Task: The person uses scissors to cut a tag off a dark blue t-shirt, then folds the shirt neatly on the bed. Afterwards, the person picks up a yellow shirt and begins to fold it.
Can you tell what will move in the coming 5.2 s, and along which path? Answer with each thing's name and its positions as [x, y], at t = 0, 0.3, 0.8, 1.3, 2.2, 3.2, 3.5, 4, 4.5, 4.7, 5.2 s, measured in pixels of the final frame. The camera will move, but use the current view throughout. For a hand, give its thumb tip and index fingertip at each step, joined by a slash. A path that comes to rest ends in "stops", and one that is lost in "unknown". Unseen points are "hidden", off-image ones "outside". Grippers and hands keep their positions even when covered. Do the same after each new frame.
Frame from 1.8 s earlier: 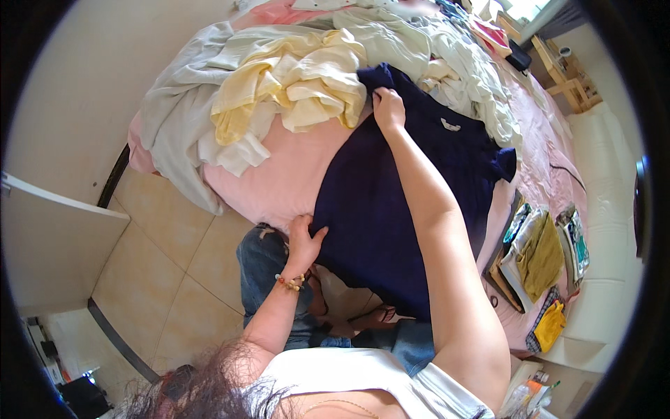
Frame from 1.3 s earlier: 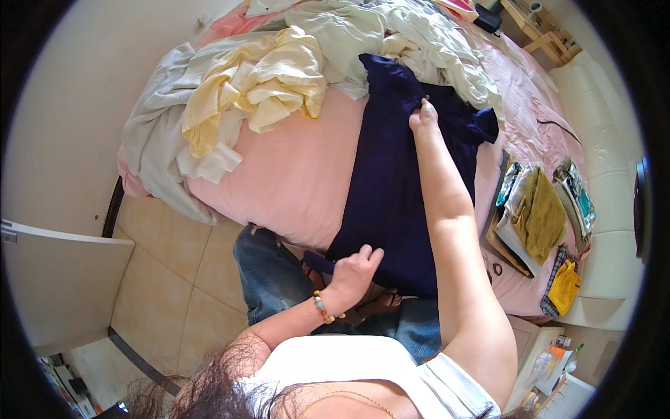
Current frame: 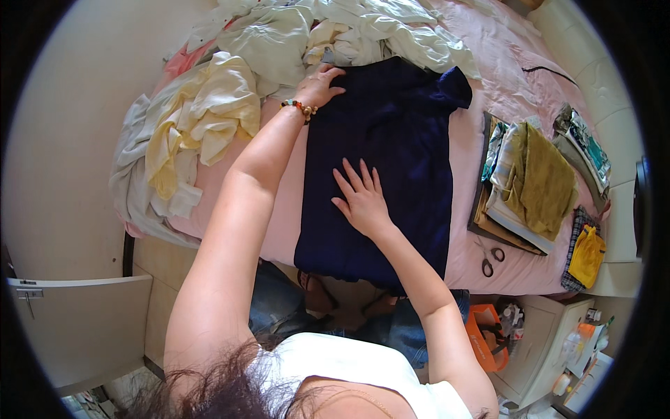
dark blue t-shirt: [379, 162] [377, 161] [372, 178] [374, 175] [378, 180] [376, 160] [374, 165] [368, 172] [367, 188] [368, 194] [360, 192]
left hand: [340, 87]/[341, 75] [298, 63]/[296, 65] [276, 186]/[282, 182] [308, 234]/[308, 234] [316, 259]/[307, 248] [452, 117]/[443, 95] [442, 94]/[432, 86] [360, 85]/[352, 82] [340, 92]/[329, 87] [359, 204]/[362, 200] [369, 259]/[366, 254]
right hand: [336, 198]/[338, 172] [333, 197]/[336, 170] [383, 200]/[375, 189] [340, 250]/[360, 232] [356, 255]/[359, 248] [430, 236]/[435, 234] [428, 238]/[437, 233] [399, 249]/[412, 232] [383, 294]/[394, 277] [377, 297]/[382, 283] [386, 285]/[387, 275]

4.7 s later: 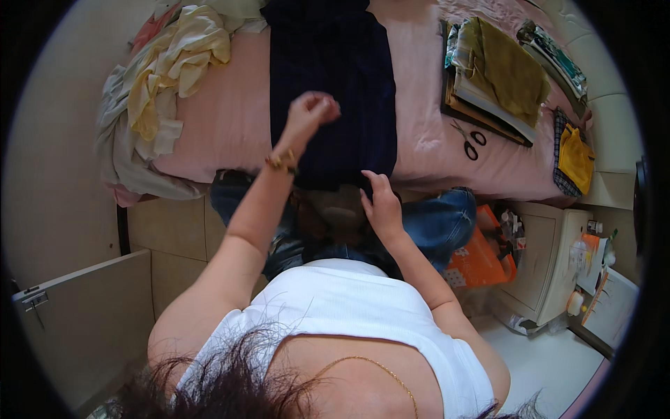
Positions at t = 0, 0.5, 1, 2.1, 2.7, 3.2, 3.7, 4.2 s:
left hand: [330, 101]/[333, 99] [351, 161]/[348, 158] [348, 80]/[344, 80] [360, 99]/[357, 99] [348, 92]/[347, 92] [337, 89]/[337, 90] [355, 107]/[354, 107] [346, 121]/[346, 123]
right hand: [365, 190]/[367, 172] [372, 175]/[370, 165] [375, 134]/[376, 114] [377, 109]/[372, 96] [377, 107]/[377, 93] [381, 102]/[380, 92] [356, 114]/[356, 105] [360, 132]/[360, 132]

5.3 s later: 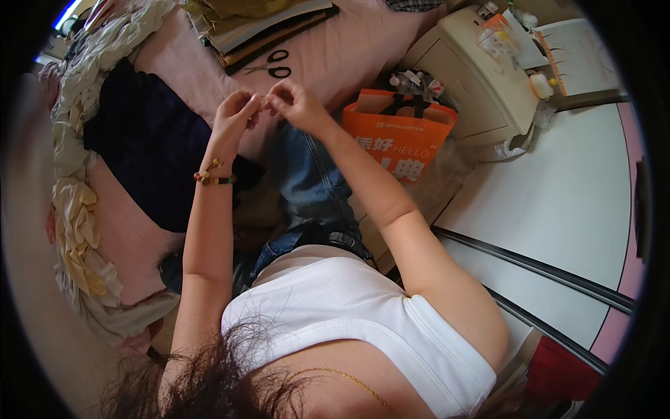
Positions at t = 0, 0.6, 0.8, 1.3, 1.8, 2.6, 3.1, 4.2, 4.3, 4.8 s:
dark blue t-shirt: [152, 141] [152, 141] [152, 141] [152, 141] [152, 141] [152, 141] [168, 144] [189, 185] [190, 185] [149, 153]
left hand: [255, 96]/[260, 98] [397, 61]/[405, 63] [405, 58]/[411, 59] [310, 68]/[313, 68] [161, 199]/[159, 192] [169, 217]/[159, 216] [201, 213]/[195, 215] [204, 237]/[210, 234] [203, 236]/[209, 234] [142, 195]/[151, 190]
right hand: [269, 99]/[269, 99] [442, 71]/[443, 73] [459, 80]/[457, 76] [368, 58]/[363, 56] [194, 139]/[184, 131] [215, 126]/[205, 117] [252, 156]/[259, 140] [244, 166]/[241, 172] [243, 166]/[240, 172] [193, 121]/[193, 128]

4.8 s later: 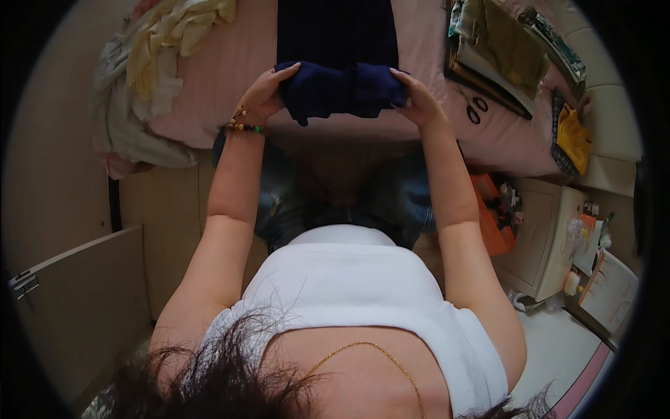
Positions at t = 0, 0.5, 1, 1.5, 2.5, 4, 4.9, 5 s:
left hand: [298, 72]/[307, 77] [283, 61]/[283, 56] [306, 66]/[303, 52] [280, 36]/[278, 28] [272, 47]/[270, 47] [298, 47]/[293, 46] [294, 62]/[276, 53] [296, 68]/[278, 57]
right hand: [395, 77]/[385, 78] [402, 71]/[398, 68] [388, 67]/[401, 46] [408, 55]/[409, 52] [410, 53]/[415, 52] [386, 48]/[386, 44] [388, 62]/[397, 57] [384, 67]/[394, 61]

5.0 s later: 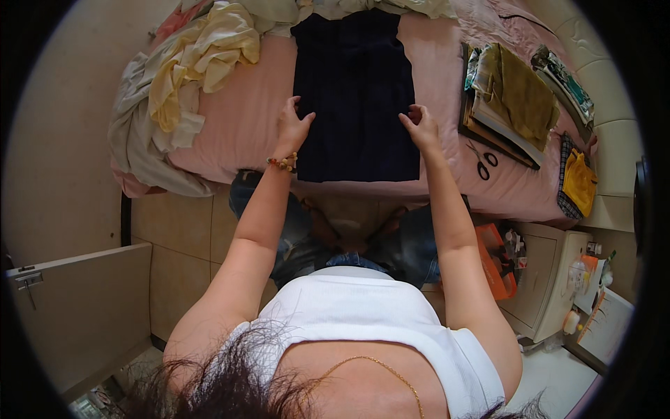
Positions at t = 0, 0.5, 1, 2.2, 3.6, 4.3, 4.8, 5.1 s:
dark blue t-shirt: [354, 97] [355, 96] [353, 96] [354, 98] [353, 96] [352, 126] [352, 103] [350, 104]
left hand: [314, 110]/[297, 97] [313, 105]/[305, 94] [383, 141]/[384, 116] [344, 125]/[339, 117] [298, 167]/[309, 154] [291, 190]/[298, 182] [293, 104]/[298, 109] [289, 110]/[294, 120]
right hand: [401, 113]/[410, 106] [407, 105]/[414, 102] [408, 95]/[407, 93] [377, 117]/[376, 109] [413, 167]/[403, 149] [423, 193]/[418, 180] [412, 107]/[411, 105] [410, 113]/[412, 111]

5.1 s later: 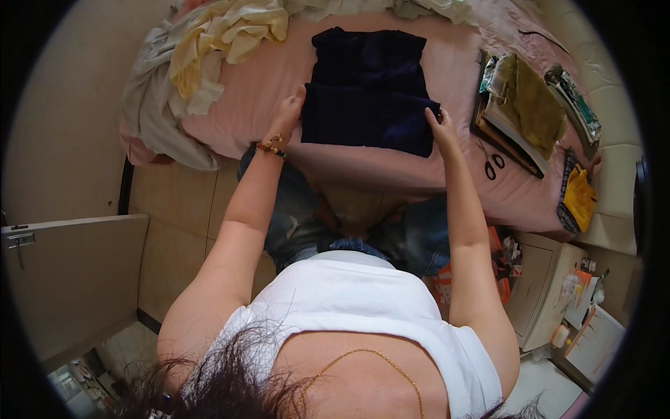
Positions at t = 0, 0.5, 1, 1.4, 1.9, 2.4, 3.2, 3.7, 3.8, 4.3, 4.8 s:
left hand: [310, 90]/[313, 101] [320, 68]/[321, 68] [321, 85]/[317, 87] [354, 92]/[351, 69] [364, 97]/[362, 74] [371, 106]/[373, 85] [337, 101]/[335, 80] [372, 111]/[374, 89] [372, 112]/[373, 90] [335, 124]/[332, 103] [315, 129]/[321, 110]
right hand: [426, 108]/[428, 107] [437, 86]/[439, 84] [423, 97]/[431, 93] [392, 94]/[398, 74] [383, 101]/[389, 79] [375, 112]/[378, 90] [401, 113]/[406, 93] [379, 109]/[383, 88] unknown

